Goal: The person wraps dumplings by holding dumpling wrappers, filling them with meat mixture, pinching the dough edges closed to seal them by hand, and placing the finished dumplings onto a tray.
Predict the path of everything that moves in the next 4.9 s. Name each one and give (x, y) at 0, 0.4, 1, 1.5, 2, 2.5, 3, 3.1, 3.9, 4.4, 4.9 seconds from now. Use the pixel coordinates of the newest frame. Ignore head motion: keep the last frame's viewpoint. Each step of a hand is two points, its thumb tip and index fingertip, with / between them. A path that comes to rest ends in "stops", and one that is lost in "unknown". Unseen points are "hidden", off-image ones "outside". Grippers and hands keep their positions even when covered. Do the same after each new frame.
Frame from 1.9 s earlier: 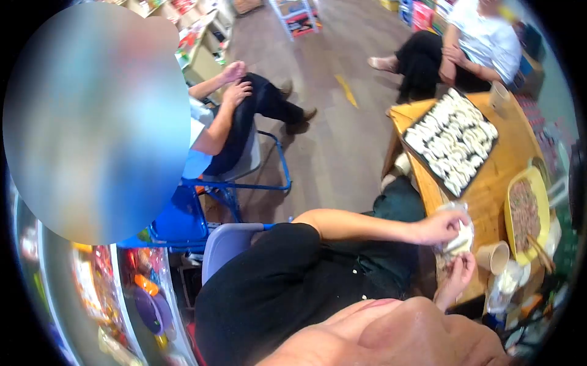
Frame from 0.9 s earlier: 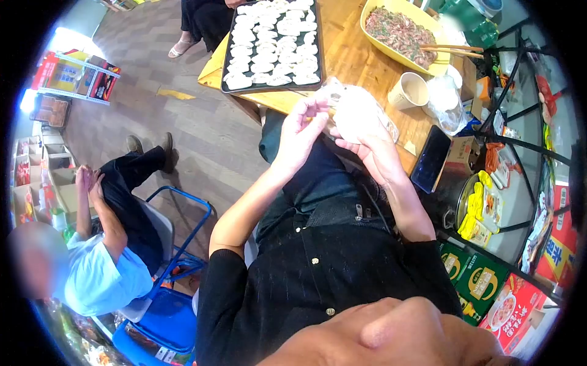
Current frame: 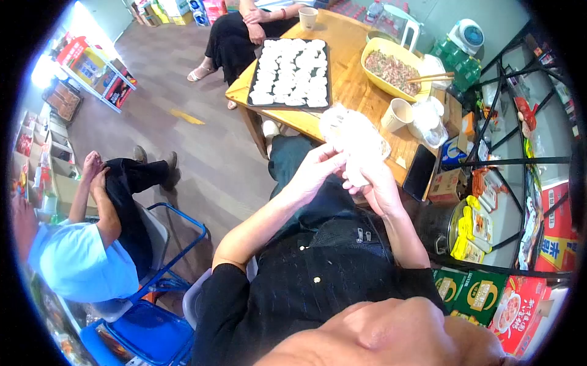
round white dumpling wrapper: (357, 167) (363, 179) (354, 149) (359, 135) (368, 147) stops
left hand: (344, 156)/(351, 151) (348, 166)/(355, 164) (338, 141)/(343, 141) (353, 129)/(356, 132) (363, 146)/(365, 145) (370, 144)/(368, 147) (372, 143)/(370, 146) (372, 143)/(370, 146) (373, 144)/(370, 147) (372, 142)/(371, 146) (368, 145)/(367, 149)
right hand: (362, 163)/(351, 156) (368, 172)/(355, 166) (360, 149)/(353, 140) (366, 136)/(363, 137) (374, 144)/(369, 151) (375, 146)/(369, 151) (376, 146)/(370, 150) (376, 147)/(370, 151) (375, 146)/(370, 152) (378, 144)/(374, 150) (374, 146)/(375, 154)

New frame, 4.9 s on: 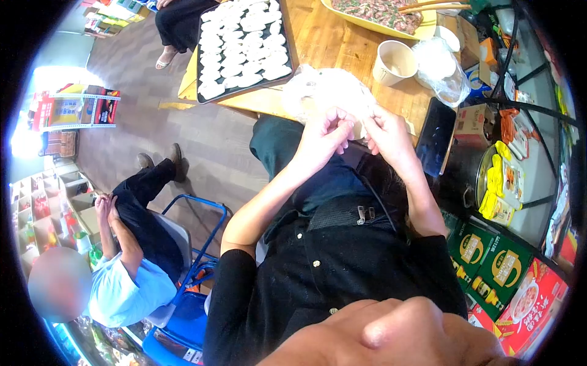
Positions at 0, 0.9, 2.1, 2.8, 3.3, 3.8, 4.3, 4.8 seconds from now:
round white dumpling wrapper: (359, 124) (295, 161) (276, 140) (277, 143) (279, 141) (283, 144) (287, 145) (293, 144)
left hand: (351, 123)/(353, 125) (262, 164)/(276, 140) (258, 160)/(265, 154) (283, 160)/(274, 147) (284, 156)/(277, 146) (284, 157)/(281, 151) (293, 155)/(287, 147) (299, 155)/(292, 147)
right hand: (363, 119)/(366, 129) (325, 133)/(310, 117) (288, 139)/(279, 117) (291, 153)/(263, 133) (297, 153)/(267, 132) (295, 153)/(270, 132) (293, 155)/(269, 133) (296, 157)/(276, 130)

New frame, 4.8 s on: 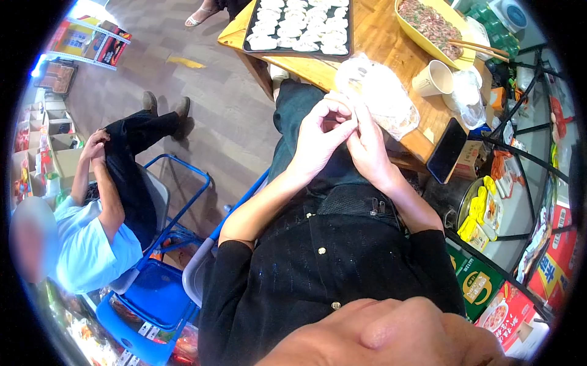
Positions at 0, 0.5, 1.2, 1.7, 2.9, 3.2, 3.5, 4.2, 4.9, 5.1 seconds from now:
round white dumpling wrapper: (352, 112) (352, 109) (362, 114) (382, 117) (382, 120) (386, 123) (384, 123) (386, 123) (383, 125) (383, 119)
left hand: (353, 124)/(348, 115) (353, 121)/(348, 114) (359, 113)/(360, 110) (376, 107)/(378, 108) (380, 122)/(380, 124) (384, 123)/(384, 123) (382, 121)/(381, 123) (383, 119)/(384, 120) (380, 121)/(381, 121) (375, 118)/(375, 119)
right hand: (348, 125)/(344, 93) (345, 123)/(347, 89) (355, 127)/(357, 92) (375, 125)/(381, 94) (386, 118)/(381, 125) (388, 118)/(383, 123) (387, 117)/(382, 124) (387, 119)/(383, 124) (384, 120)/(382, 126) (390, 116)/(386, 121)

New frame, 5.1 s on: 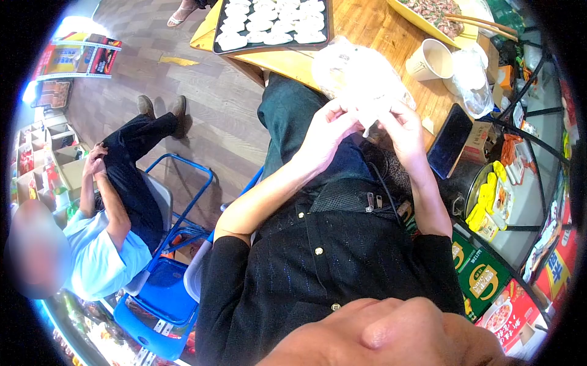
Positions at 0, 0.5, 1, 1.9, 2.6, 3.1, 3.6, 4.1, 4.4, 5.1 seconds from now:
round white dumpling wrapper: (368, 114) (353, 128) (342, 134) (335, 120) (315, 130) (373, 137) (310, 146) (334, 154) (334, 154) (337, 150)
round white dumpling wrapper: hidden hidden (363, 129) (379, 116) (369, 78) stops
pair of wooden chopsticks: (482, 24) (482, 24) (482, 24) (482, 24) (482, 24) (482, 24) (486, 26) (504, 9) (478, 3) (462, 11)
left hand: (357, 114)/(358, 114) (348, 116)/(347, 113) (348, 129)/(343, 128) (316, 109)/(329, 107) (292, 127)/(315, 113) (342, 130)/(365, 113) (303, 138)/(320, 121) (336, 146)/(349, 134) (337, 146)/(349, 136) (340, 141)/(352, 133)
right hand: (375, 110)/(372, 116) (364, 129)/(360, 133) (363, 132)/(361, 135) (401, 112)/(382, 97) (388, 77)/(397, 58) (414, 106)/(386, 93) (484, 19)/(483, 14) unknown

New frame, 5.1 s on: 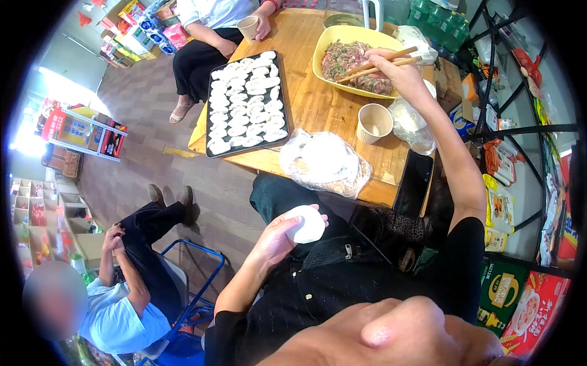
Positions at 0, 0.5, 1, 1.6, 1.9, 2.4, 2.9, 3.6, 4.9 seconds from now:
round white dumpling wrapper: (305, 224) hidden hidden (306, 225) (306, 221) (304, 215) (302, 208) (319, 156) (309, 161)
pair of wooden chopsticks: (379, 66) (375, 66) (385, 65) (377, 84) (383, 69) (378, 63) (388, 61) (386, 127) (374, 131)
right hand: (374, 57)/(367, 55) (369, 61)/(363, 58) (390, 57)/(379, 54) (376, 76)/(366, 73) (388, 61)/(377, 59) (379, 50)/(372, 48) (394, 52)/(387, 49) (415, 110)/(399, 105) (401, 105)/(383, 105)

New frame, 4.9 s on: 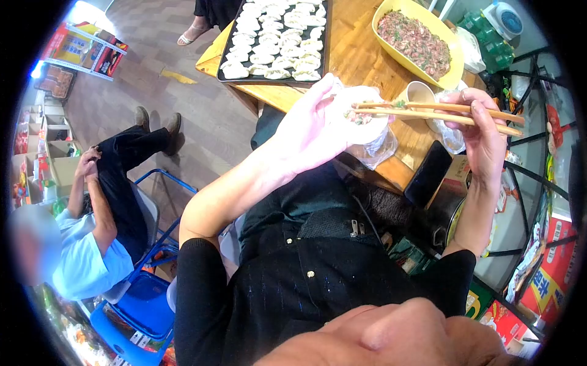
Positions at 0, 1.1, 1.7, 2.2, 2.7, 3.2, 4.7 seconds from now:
round white dumpling wrapper: (360, 115) (362, 182) (365, 183) (357, 208) (396, 214) (419, 198) (405, 168)
pair of wooden chopsticks: (438, 113) (475, 74) (475, 74) (475, 74) (475, 74) (475, 74) hidden
left hand: (331, 74)/(380, 96) (351, 161)/(380, 154) (364, 198)/(375, 171) (359, 207)/(371, 173) (436, 135)/(422, 113) (428, 133)/(411, 108) (385, 231)/(403, 188)
right hand: (477, 103)/(458, 94) (430, 148)/(386, 136) (388, 161)/(350, 144) (378, 180)/(354, 175) (422, 195)/(395, 182) (449, 181)/(420, 164) (440, 159)/(400, 138)

